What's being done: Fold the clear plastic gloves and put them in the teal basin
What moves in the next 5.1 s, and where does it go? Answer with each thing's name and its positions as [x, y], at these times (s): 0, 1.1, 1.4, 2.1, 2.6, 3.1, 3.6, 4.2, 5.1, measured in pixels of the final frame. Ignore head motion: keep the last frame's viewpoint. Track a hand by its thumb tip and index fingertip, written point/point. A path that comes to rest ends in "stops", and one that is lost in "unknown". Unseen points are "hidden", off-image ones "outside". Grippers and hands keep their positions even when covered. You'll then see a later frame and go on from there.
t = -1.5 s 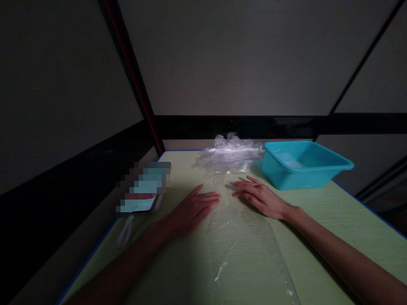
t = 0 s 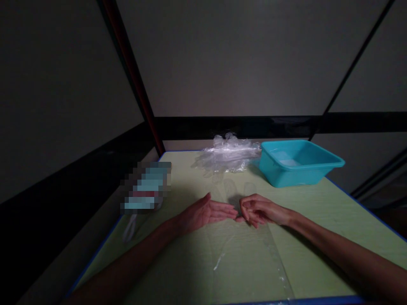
left hand: [212, 192]/[235, 211] [210, 184]/[240, 210] [208, 182]/[238, 208] [213, 184]/[242, 211] [212, 184]/[242, 211] [208, 181]/[238, 206] [212, 184]/[240, 211] [208, 182]/[239, 206] [220, 196]/[248, 218]
right hand: [244, 206]/[248, 218] [246, 204]/[253, 224] [246, 203]/[252, 222] [247, 201]/[253, 219] [256, 188]/[262, 206] [254, 195]/[261, 214] [253, 201]/[259, 220] [260, 202]/[265, 221] outside

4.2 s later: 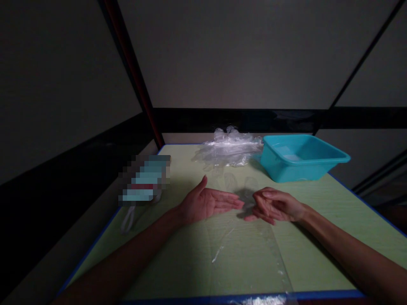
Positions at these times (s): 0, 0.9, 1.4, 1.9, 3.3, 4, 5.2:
clear plastic glove: [239, 224] [240, 229] [240, 230] [240, 232] [237, 199] [234, 197] [231, 191]
left hand: [208, 174]/[239, 199] [220, 189]/[248, 212] [238, 230]/[257, 219] [241, 240]/[259, 226] [219, 168]/[241, 184] [219, 167]/[237, 180] [217, 177]/[215, 158]
right hand: [261, 195]/[266, 214] outside outside [308, 285]/[279, 271] [260, 184]/[253, 172] [255, 188]/[253, 171] [248, 177]/[247, 166]

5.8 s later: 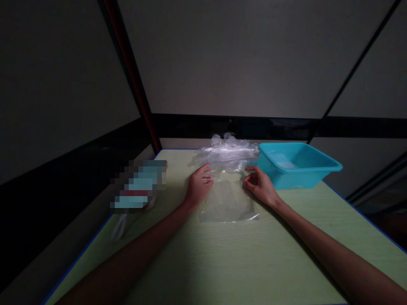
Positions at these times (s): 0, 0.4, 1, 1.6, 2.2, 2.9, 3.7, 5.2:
left hand: [213, 181]/[212, 164] [212, 179]/[212, 164] [229, 229]/[234, 202] [218, 244]/[227, 205] [210, 239]/[216, 198] [220, 249]/[230, 214] stops
right hand: [245, 181]/[245, 172] [246, 180]/[245, 172] [249, 230]/[236, 203] [272, 242]/[257, 211] [275, 236]/[259, 217] [266, 225]/[258, 225] [275, 220]/[269, 222] [263, 221]/[266, 210]

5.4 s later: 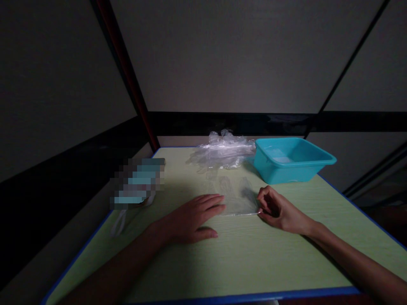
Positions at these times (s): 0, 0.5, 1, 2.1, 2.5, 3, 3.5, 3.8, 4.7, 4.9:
clear plastic glove: [231, 196] [232, 196] [231, 197] [230, 196] [228, 197] [230, 195] [230, 192] [230, 193] [249, 236] [242, 228]
right hand: [260, 214]/[262, 204] [262, 242]/[244, 209] [267, 251]/[247, 214] [260, 218]/[256, 220] [257, 216]/[246, 210] [251, 209]/[236, 201] [252, 201]/[239, 197] [256, 197]/[244, 199] [283, 206]/[276, 227] [265, 201]/[263, 217]

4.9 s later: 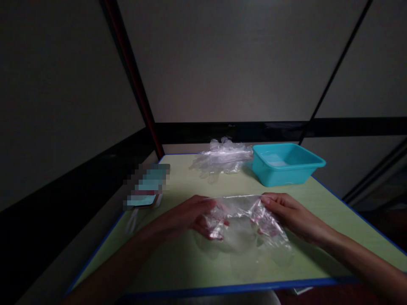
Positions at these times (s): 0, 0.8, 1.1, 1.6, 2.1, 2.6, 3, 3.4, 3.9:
clear plastic glove: [240, 224] [228, 208] [229, 210] [229, 209] [228, 208] [228, 208] [229, 208] [229, 207] [227, 205]
left hand: [219, 202]/[227, 212] [213, 190]/[213, 195] [210, 189]/[211, 188] [208, 188]/[210, 185] [204, 183]/[206, 180] [206, 187]/[209, 181] [200, 184]/[200, 182] [200, 188]/[205, 187] [197, 187]/[204, 186]
right hand: [260, 200]/[259, 215] [242, 187]/[246, 196] [242, 188]/[247, 194] [244, 186]/[248, 194] [239, 197]/[230, 187] [238, 200]/[230, 188] [239, 200]/[230, 188] [239, 196]/[230, 187] [212, 186]/[210, 188]

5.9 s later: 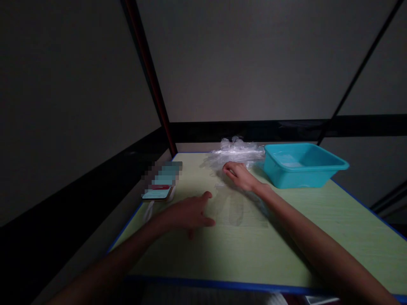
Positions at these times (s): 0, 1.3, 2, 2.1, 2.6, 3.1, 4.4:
left hand: [213, 219]/[214, 202] [208, 190]/[216, 183] [225, 200]/[231, 185] [228, 204]/[233, 187] [230, 211]/[233, 189] [229, 217]/[233, 193] unknown
right hand: [225, 172]/[224, 176] [256, 185]/[250, 186] [241, 203]/[232, 184] [239, 206]/[232, 185] [239, 212]/[232, 187] [239, 218]/[232, 191] [238, 224]/[233, 187]

